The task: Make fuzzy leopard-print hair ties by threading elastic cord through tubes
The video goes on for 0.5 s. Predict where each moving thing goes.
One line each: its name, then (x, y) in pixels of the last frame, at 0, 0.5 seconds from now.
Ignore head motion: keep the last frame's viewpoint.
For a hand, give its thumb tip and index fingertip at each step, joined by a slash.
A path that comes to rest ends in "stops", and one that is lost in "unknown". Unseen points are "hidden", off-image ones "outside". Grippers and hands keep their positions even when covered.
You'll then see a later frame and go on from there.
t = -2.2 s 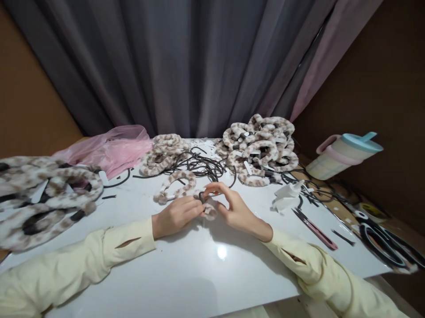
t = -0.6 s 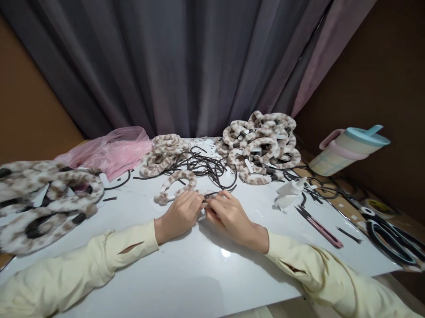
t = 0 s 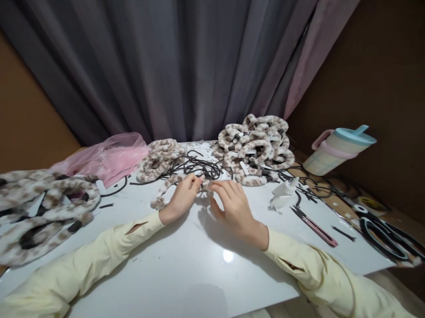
fuzzy leopard-print tube: (203, 192) (214, 183)
left hand: (203, 177)/(197, 188) (211, 173)/(205, 183)
right hand: (212, 197)/(206, 189) (203, 192)/(202, 192)

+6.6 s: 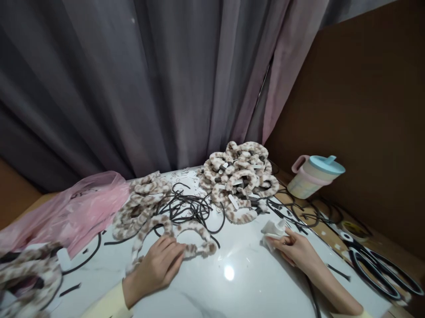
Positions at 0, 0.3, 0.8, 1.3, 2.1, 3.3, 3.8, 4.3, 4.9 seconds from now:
black elastic cord: (312, 293) (301, 279) (325, 291) (256, 285) (213, 263) (207, 265) (205, 265) (216, 262) (219, 259)
left hand: (179, 252)/(187, 247) (177, 247)/(184, 241) (176, 246)/(182, 241) (188, 245)/(185, 228) (188, 245)/(190, 229) (187, 238)/(188, 220) (188, 237)/(184, 220) (187, 234)/(183, 218) (196, 239)/(201, 237)
right hand: (267, 237)/(282, 247) (265, 224)/(268, 221) (281, 240)/(285, 232) (232, 238)/(227, 241) (223, 242)/(197, 244) (213, 238)/(194, 233) (212, 235)/(195, 239) (211, 226)/(197, 230) (201, 218)/(199, 230)

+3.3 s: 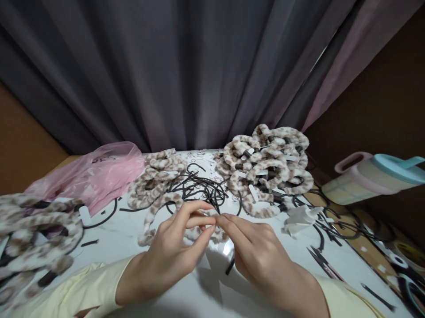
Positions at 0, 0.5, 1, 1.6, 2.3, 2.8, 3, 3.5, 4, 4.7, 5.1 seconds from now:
fuzzy leopard-print tube: (207, 232) (207, 232) (207, 232) (212, 237) (214, 237) (215, 237) (214, 238) (208, 233) (208, 233) (208, 233) (208, 227)
black elastic cord: (230, 266) (227, 264) (244, 266) (250, 265) (253, 273) (253, 272) (254, 272) (250, 270) (246, 272) (239, 255) (237, 256)
left hand: (207, 227)/(210, 208) (207, 226)/(205, 206) (208, 224)/(206, 204) (218, 231)/(222, 229) (203, 229)/(222, 221) (203, 240)/(220, 229) (204, 227)/(217, 225) (205, 212)/(216, 215) (205, 208)/(207, 211) (202, 205)/(198, 211) (212, 240)/(199, 235)
right hand: (240, 235)/(215, 223) (237, 230)/(217, 230) (239, 220)/(221, 221) (229, 209)/(222, 222) (230, 212)/(210, 198) (231, 207)/(208, 204) (230, 205)/(209, 206) (229, 200)/(209, 195) (225, 200)/(210, 198) (221, 198)/(219, 205) (221, 201)/(228, 210)

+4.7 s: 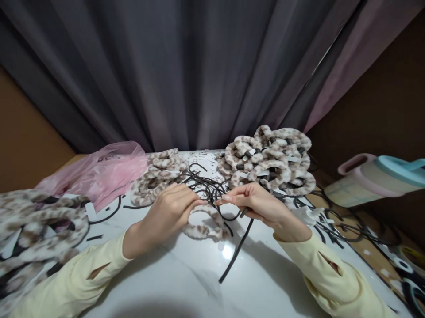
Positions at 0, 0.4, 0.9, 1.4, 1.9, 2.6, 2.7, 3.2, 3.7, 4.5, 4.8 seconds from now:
fuzzy leopard-print tube: (205, 225) (208, 224) (211, 227) (204, 236) (198, 245) (199, 256) (199, 256) (202, 255) (201, 251) (195, 235) (183, 232)
black elastic cord: (237, 250) (235, 251) (236, 254) (248, 263) (266, 275) (270, 284) (270, 284) (268, 284) (265, 286) (251, 271) (241, 250)
left hand: (203, 202)/(199, 208) (212, 237)/(199, 232) (210, 235)/(205, 232) (215, 223)/(212, 219) (209, 226)/(207, 231) (215, 230)/(203, 235) (214, 230)/(201, 237) (208, 230)/(204, 234) (214, 229)/(203, 233) (206, 220)/(194, 222) (205, 218)/(190, 225)
right hand: (220, 196)/(219, 203) (221, 198)/(227, 207) (222, 207)/(216, 215) (226, 207)/(211, 227) (230, 209)/(220, 242) (229, 209)/(205, 240) (229, 210)/(205, 241) (228, 209)/(207, 239) (228, 207)/(248, 258) (236, 195)/(209, 206) (241, 190)/(220, 183)

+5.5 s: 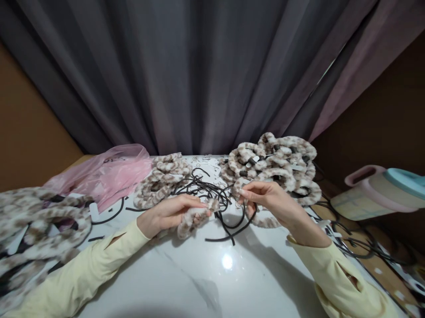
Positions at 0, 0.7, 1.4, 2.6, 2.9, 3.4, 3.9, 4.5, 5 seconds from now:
fuzzy leopard-print tube: (195, 217) (215, 225) (215, 229) (197, 240) (206, 233) (217, 226) (225, 235) (203, 231) (208, 214)
black elastic cord: (236, 232) (235, 235) (234, 241) (228, 221) (228, 221) (225, 219) (222, 237) hidden hidden
left hand: (210, 206)/(202, 210) (215, 228)/(217, 229) (219, 227)/(220, 232) (218, 216)/(210, 227) (223, 231)/(213, 228) (214, 233)/(216, 236) (217, 244)/(231, 235) (212, 201)/(210, 203) (213, 203)/(214, 204)
right hand: (237, 192)/(239, 199) (226, 234)/(229, 233) (226, 246)/(225, 246) (237, 222)/(220, 230) (238, 221)/(221, 231) (240, 219)/(226, 221) (225, 215)/(213, 221) (227, 224)/(211, 211) (208, 213)/(211, 224)

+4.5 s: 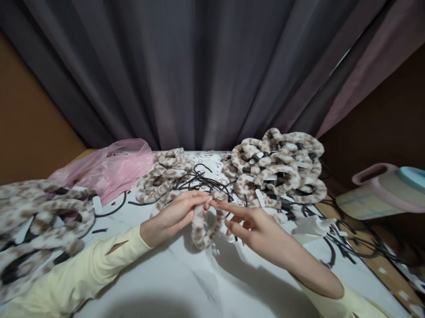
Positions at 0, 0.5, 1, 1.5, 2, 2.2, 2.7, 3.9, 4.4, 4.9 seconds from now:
fuzzy leopard-print tube: (205, 226) (210, 209) (222, 202) (223, 205) (220, 210) (222, 221) (227, 231) (234, 248) (234, 238) (224, 226)
black elastic cord: hidden hidden (226, 221) (228, 229) (223, 219) (227, 225) (227, 232) (226, 227) (220, 223) (223, 217)
left hand: (214, 197)/(212, 198) (216, 199)/(217, 199) (211, 213)/(215, 215) (210, 216)/(209, 224) (210, 215)/(211, 222) (211, 224)/(214, 233) (213, 231)/(226, 234) (226, 257)/(220, 258) (221, 253)/(223, 253) (219, 231)/(228, 233)
right hand: (229, 220)/(213, 207) (210, 208)/(213, 220) (223, 208)/(231, 225) (220, 216)/(230, 231) (228, 221)/(231, 234) (247, 227)/(235, 231) (237, 219)/(227, 229) (242, 202)/(227, 187) (231, 247)/(222, 241) (229, 222)/(219, 222)

